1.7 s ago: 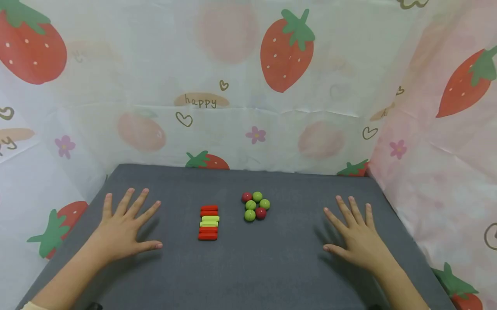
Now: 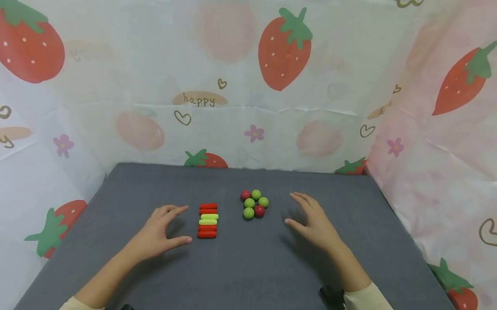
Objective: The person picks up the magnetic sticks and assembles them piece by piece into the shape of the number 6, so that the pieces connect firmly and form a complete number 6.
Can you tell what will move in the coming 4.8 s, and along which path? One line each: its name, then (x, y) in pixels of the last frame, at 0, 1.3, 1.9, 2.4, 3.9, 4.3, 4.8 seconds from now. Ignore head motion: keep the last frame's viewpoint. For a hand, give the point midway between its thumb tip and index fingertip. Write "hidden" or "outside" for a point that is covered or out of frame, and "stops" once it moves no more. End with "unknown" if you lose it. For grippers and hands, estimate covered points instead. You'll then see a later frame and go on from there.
red magnetic stick: (207, 234) (207, 234) (207, 235) (207, 234) (231, 226) (243, 224) (248, 224)
red magnetic ball: (259, 211) (259, 211) (259, 210) (260, 211) (265, 220) (268, 223) (266, 224)
left hand: (192, 219) (203, 227) (204, 228) (204, 231) (228, 224) (239, 221) (243, 221)
right hand: (282, 205) (254, 204) (254, 207) (255, 207) (261, 216) stops

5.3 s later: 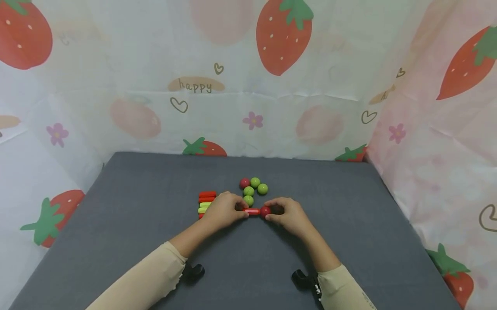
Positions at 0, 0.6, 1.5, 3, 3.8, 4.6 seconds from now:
red magnetic stick: (251, 212) (252, 211) (258, 212) stops
left hand: (246, 208) (247, 207) (253, 208) (246, 197) (245, 198) (243, 207)

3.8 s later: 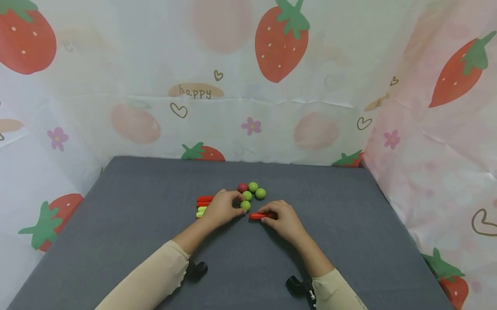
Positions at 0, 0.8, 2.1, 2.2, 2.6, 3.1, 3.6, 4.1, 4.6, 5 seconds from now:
green magnetic ball: (245, 206) (243, 213) (243, 216) (242, 216) (240, 213) stops
red magnetic stick: (204, 221) (204, 221) (204, 221) (204, 221) (204, 221) (204, 221) (206, 222) (207, 223) (207, 224) (213, 225)
left hand: (243, 203) (241, 211) (227, 209) (223, 209) (211, 211) (206, 216) (205, 218) (206, 218) (206, 220) (212, 222)

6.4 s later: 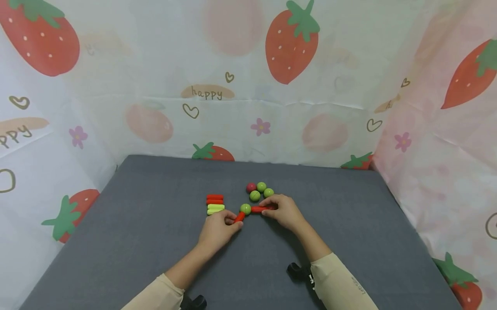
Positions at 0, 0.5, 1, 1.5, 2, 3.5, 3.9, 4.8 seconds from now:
red magnetic stick: (239, 219) (244, 219) (245, 219) (245, 219) (245, 218) (245, 218) (247, 217) (249, 216)
green magnetic ball: (269, 193) (269, 193) (269, 193) (269, 193) (268, 193) (263, 213) (260, 225) (254, 233)
right hand: (257, 205) (257, 205) (258, 203) (263, 188) (263, 189) (259, 209) (256, 219) (251, 226)

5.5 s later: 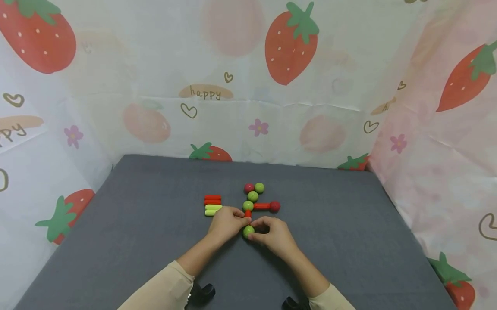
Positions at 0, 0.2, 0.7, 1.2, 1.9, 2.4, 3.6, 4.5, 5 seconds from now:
green magnetic ball: (248, 232) (248, 231) (248, 232) (248, 231) (246, 229) (247, 228) (245, 224) stops
yellow-green magnetic stick: (212, 213) (212, 213) (212, 213) (212, 213) (213, 213) (214, 214) (227, 230) (235, 232) (239, 233)
left hand: (245, 215) (245, 214) (235, 209) (218, 208) (211, 209) (210, 211) (223, 228) (232, 230) (236, 233)

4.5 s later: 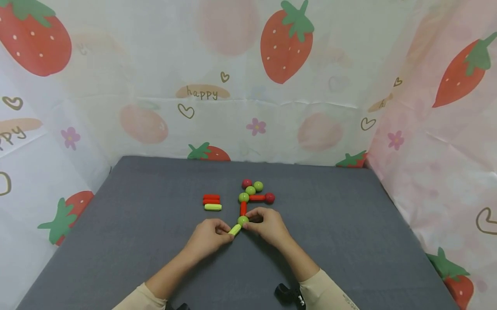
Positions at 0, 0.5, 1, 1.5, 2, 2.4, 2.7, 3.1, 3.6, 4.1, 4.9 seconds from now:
red magnetic stick: (211, 197) (211, 197) (211, 197) (211, 197) (211, 197) (211, 197) (211, 197) (211, 197) (211, 197) (212, 197) (228, 193)
left hand: (231, 229) (235, 232) (241, 233) stops
right hand: (242, 216) (242, 215) (242, 215) (241, 215) (242, 215) (242, 208) (231, 195) (214, 189) (212, 193) (212, 193) (228, 189)

